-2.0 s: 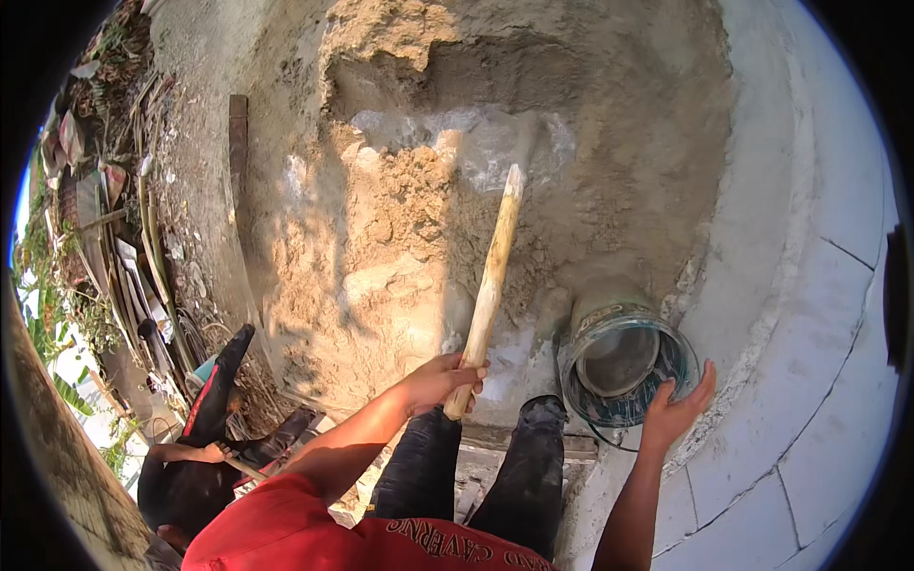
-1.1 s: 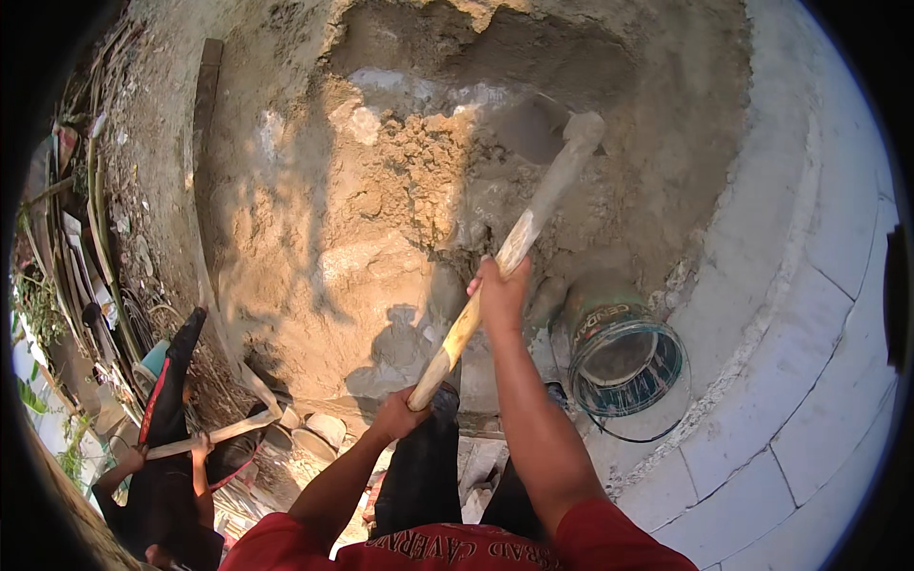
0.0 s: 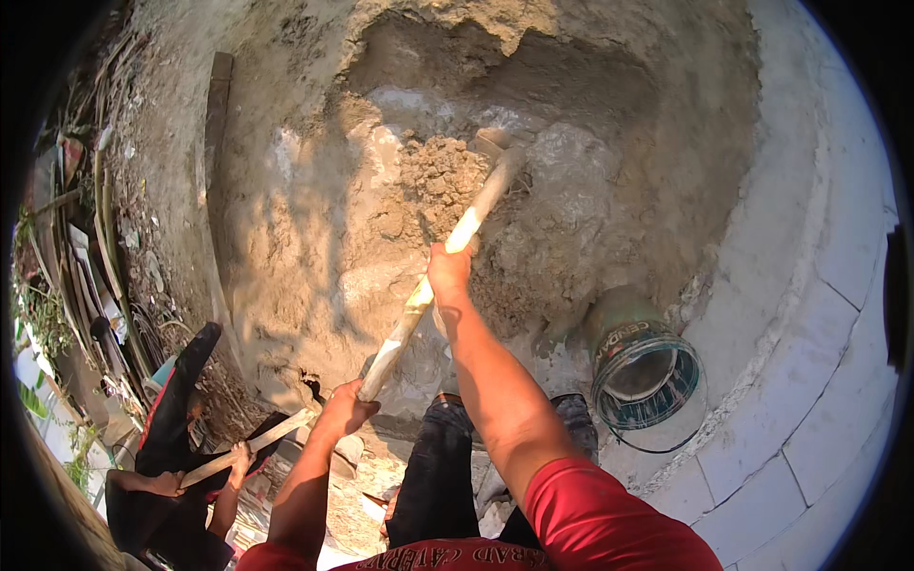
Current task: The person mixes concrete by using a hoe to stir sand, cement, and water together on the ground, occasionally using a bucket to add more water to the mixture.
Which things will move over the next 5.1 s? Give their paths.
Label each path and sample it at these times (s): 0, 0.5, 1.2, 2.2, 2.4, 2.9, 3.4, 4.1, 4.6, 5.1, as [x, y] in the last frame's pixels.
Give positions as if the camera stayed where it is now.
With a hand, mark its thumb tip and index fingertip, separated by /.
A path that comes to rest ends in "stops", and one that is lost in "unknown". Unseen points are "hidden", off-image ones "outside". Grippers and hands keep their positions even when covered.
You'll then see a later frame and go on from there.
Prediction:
wooden-handled hoe: [454, 246] [569, 164] [536, 179] [503, 237] [503, 298] [551, 263] [666, 271] [493, 288] [449, 298] [378, 195]
left hand: [378, 407]/[371, 393] [477, 308]/[469, 300] [475, 346]/[468, 337] [488, 406]/[477, 406] [462, 473]/[452, 467] [473, 410]/[458, 395] [569, 359]/[559, 348] [416, 456]/[406, 445] [410, 454]/[402, 443] [465, 333]/[460, 342]
right hand: [438, 245]/[452, 245] [539, 149]/[558, 147] [484, 203]/[513, 187] [490, 236]/[508, 235] [481, 313]/[492, 312] [538, 252]/[540, 255] [663, 247]/[664, 253] [463, 300]/[474, 301] [430, 311]/[445, 309] [372, 186]/[386, 169]

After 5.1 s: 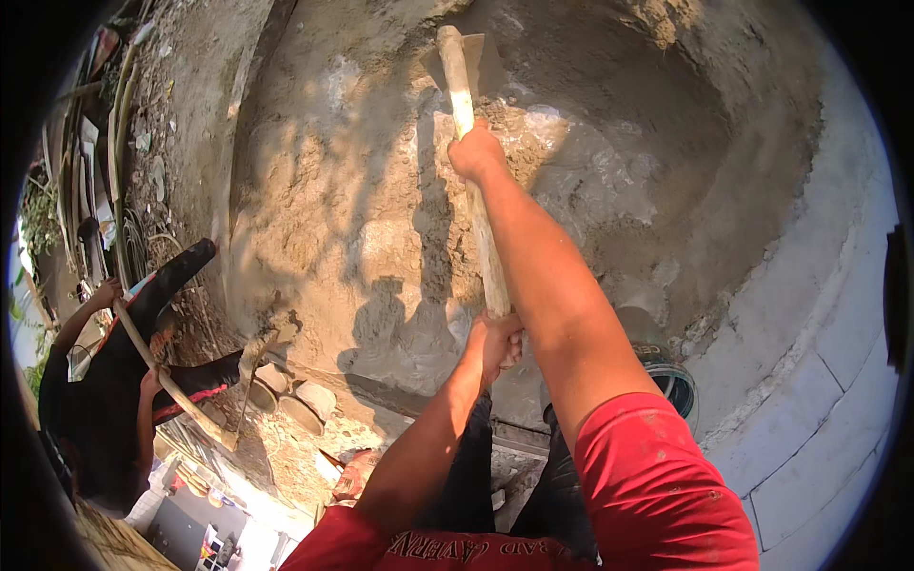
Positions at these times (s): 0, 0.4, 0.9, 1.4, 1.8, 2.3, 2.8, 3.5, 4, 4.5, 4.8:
wooden-handled hoe: [471, 157] [526, 331] [531, 295] [667, 326] [510, 336] [576, 215] [466, 336] [531, 337] [646, 265] [699, 240] [668, 238]
small gray pail: [637, 391] [637, 391] [637, 391] [637, 391] [637, 391] [637, 391] [637, 391] [637, 391] [614, 372] [611, 371] [606, 368]
left hand: [519, 322]/[511, 329] [513, 496]/[504, 485] [470, 454]/[456, 443] [563, 414]/[560, 399] [389, 431]/[384, 414] [491, 356]/[478, 343] [425, 499]/[416, 485] [475, 498]/[463, 491] [584, 305]/[584, 265] [687, 252]/[670, 220] [633, 268]/[615, 238]
right hand: [461, 146]/[478, 134] [509, 347]/[521, 339] [512, 295]/[523, 296] [662, 308]/[661, 312] [502, 315]/[503, 321] [566, 203]/[578, 203] [442, 364]/[458, 357] [507, 352]/[515, 347] [625, 393]/[636, 395] [623, 368]/[627, 374] [622, 349]/[627, 347]

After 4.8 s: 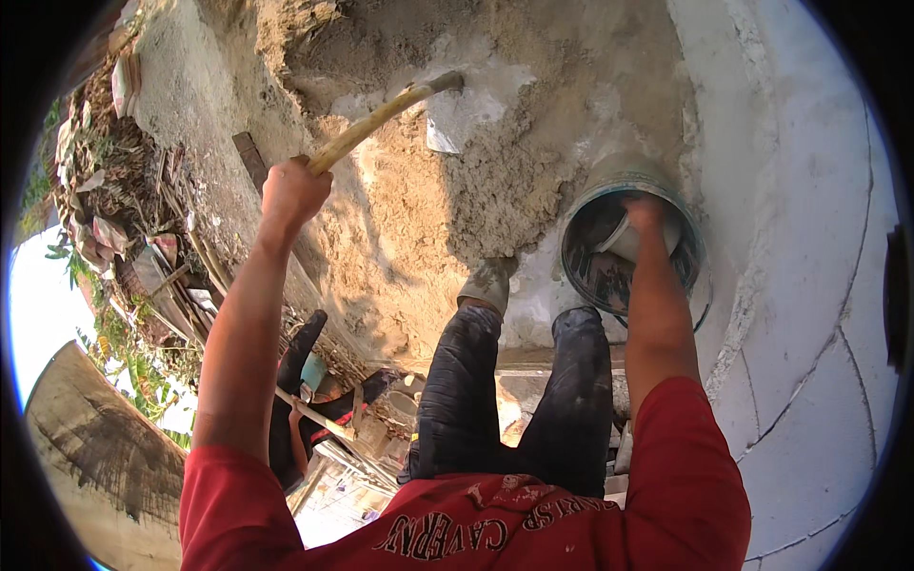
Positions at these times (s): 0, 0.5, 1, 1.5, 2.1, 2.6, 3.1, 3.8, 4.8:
wooden-handled hoe: [386, 111] [356, 128] [365, 119] [352, 159] [417, 211] [419, 188] [519, 145] [404, 300] [388, 281]
small gray pail: [636, 233] [619, 271] [509, 227] [636, 262] [580, 238] stops
left hand: [325, 174]/[314, 170] [326, 168]/[317, 165] [341, 149]/[331, 148] [351, 200]/[342, 205] [426, 297]/[427, 294] [438, 314]/[437, 308] [504, 279]/[500, 270] [377, 426]/[374, 422] [370, 414]/[372, 406]
right hand: [625, 201]/[637, 197] [668, 302]/[666, 283] [471, 303]/[477, 291] [665, 322]/[685, 313] [476, 279]/[493, 260] [411, 195]/[430, 204] [513, 119]/[523, 121] [389, 313]/[404, 310] [384, 294]/[397, 290]

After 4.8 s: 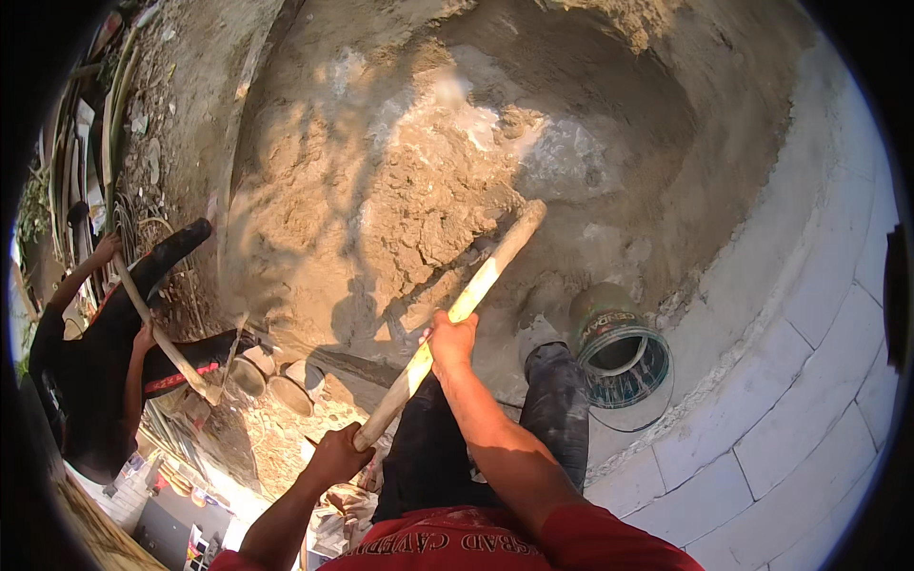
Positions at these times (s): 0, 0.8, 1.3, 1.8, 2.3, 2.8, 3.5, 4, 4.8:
wooden-handled hoe: [466, 303] [401, 278] [554, 232] [434, 275] [417, 261] [392, 227] [481, 264] [431, 294] [552, 287]
left hand: [375, 451]/[364, 436] [391, 429]/[381, 429] [541, 375]/[533, 368] [411, 399]/[407, 394] [431, 433]/[422, 426] [429, 334]/[424, 337] [450, 425]/[440, 415] [364, 386]/[363, 366] [497, 422]/[491, 408]
right hand: [439, 309]/[454, 312] [381, 305]/[407, 297] [536, 247]/[552, 245] [422, 288]/[438, 282] [394, 316]/[409, 306] [395, 241]/[409, 227] [453, 302]/[459, 304] [418, 285]/[417, 289] [528, 293]/[533, 298]

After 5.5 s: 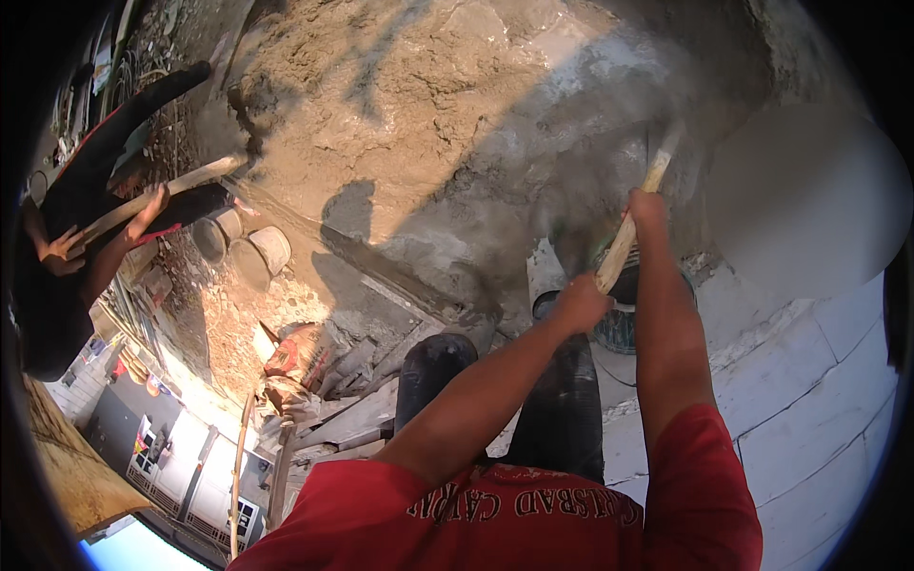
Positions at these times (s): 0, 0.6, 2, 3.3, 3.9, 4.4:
wooden-handled hoe: [640, 207] [368, 230] [445, 203] [404, 183] [305, 240] [312, 296]
left hand: [604, 303]/[596, 287] [329, 353]/[325, 346] [405, 371]/[399, 356] [385, 365]/[374, 357] [280, 360]/[273, 343] [357, 417]/[346, 412]
right hand: [631, 192]/[628, 200] [344, 238]/[362, 232] [414, 243]/[429, 239] [364, 224]/[375, 228] [311, 237]/[311, 241] [287, 377]/[293, 381]

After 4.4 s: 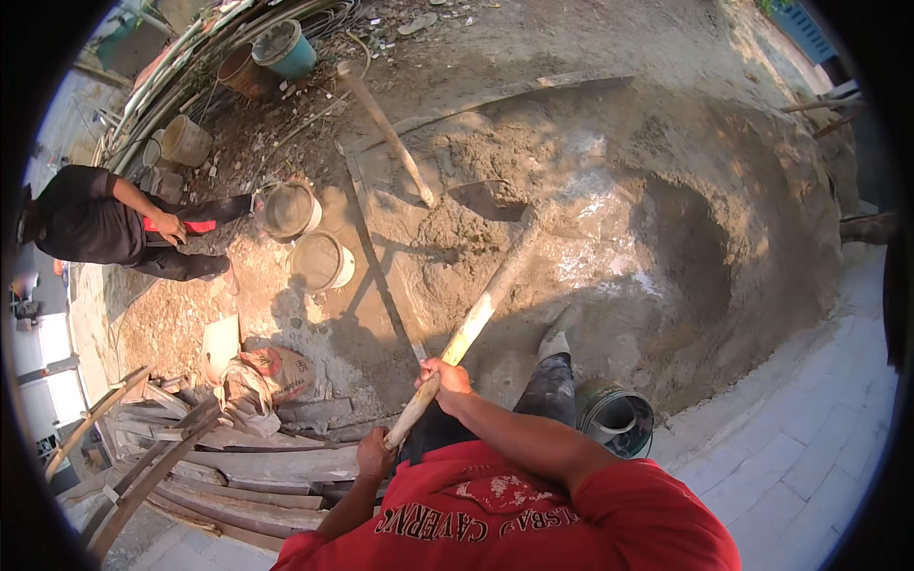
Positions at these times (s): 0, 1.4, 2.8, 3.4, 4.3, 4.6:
wooden-handled hoe: [478, 317] [475, 332] [610, 133] [580, 110] [576, 55] [585, 74]
small gray pail: [614, 418] [629, 421] hidden hidden hidden [723, 177]
left hand: [395, 443]/[386, 433] [477, 359]/[472, 362] [612, 157]/[609, 163] [589, 115]/[582, 125] [580, 55]/[580, 61] [591, 68]/[597, 71]
right hand: [426, 359]/[426, 366] [652, 440]/[650, 445] [738, 286]/[736, 291] [733, 144]/[734, 148] [715, 52]/[715, 57] [672, 2]/[671, 6]

